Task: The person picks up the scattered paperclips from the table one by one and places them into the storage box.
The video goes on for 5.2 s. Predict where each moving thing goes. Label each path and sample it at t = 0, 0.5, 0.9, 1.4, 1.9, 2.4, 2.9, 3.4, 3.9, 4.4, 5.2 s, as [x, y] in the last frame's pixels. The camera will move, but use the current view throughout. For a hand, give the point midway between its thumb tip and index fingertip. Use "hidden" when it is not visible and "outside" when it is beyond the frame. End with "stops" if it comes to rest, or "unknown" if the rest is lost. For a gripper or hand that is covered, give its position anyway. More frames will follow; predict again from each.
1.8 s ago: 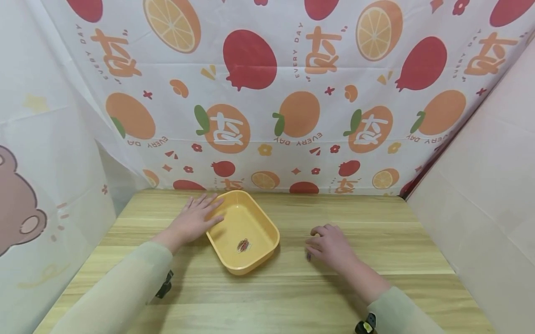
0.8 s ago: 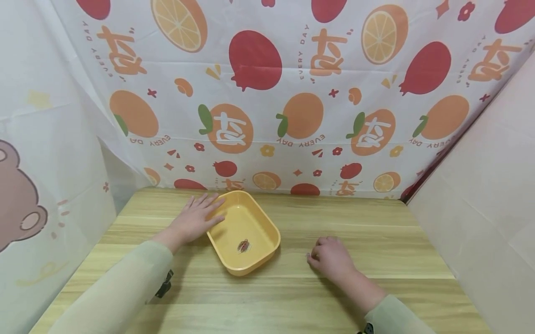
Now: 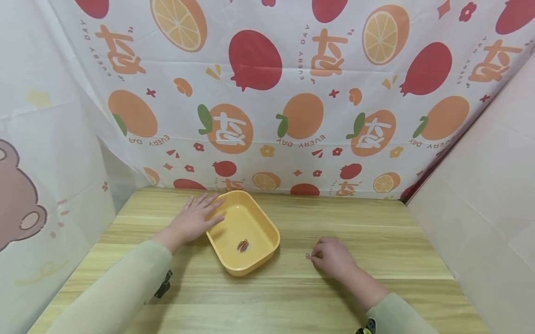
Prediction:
pink paperclip: hidden [313, 253] [313, 252] [310, 250] [302, 237] [288, 227] [259, 231] [247, 240] [244, 245] [246, 255] [246, 255]
right hand: [297, 262] [297, 260] [298, 258] [296, 249] [287, 240] [274, 231] [248, 232] [235, 240] [231, 247] [233, 244] [243, 233]

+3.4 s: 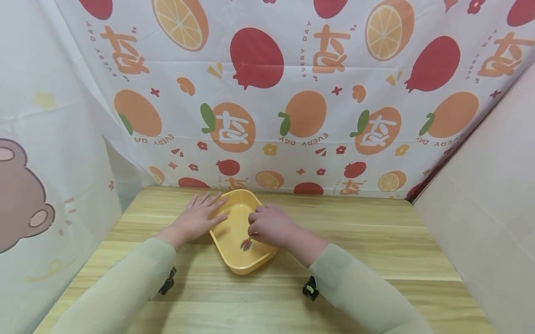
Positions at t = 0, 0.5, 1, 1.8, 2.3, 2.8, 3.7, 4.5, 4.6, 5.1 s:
pink paperclip: [249, 238] [247, 244] [248, 254] stops
right hand: [237, 239] [234, 245] [236, 243] [245, 232] [272, 236] [295, 250] [299, 258] stops

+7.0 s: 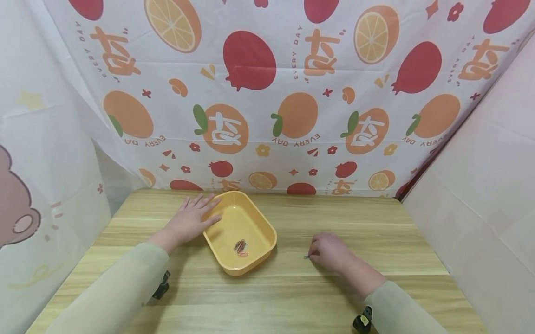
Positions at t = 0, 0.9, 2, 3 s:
blue paperclip: [307, 257] [292, 234] [237, 246] [232, 255]
right hand: [295, 259] [279, 238] [228, 245] unknown

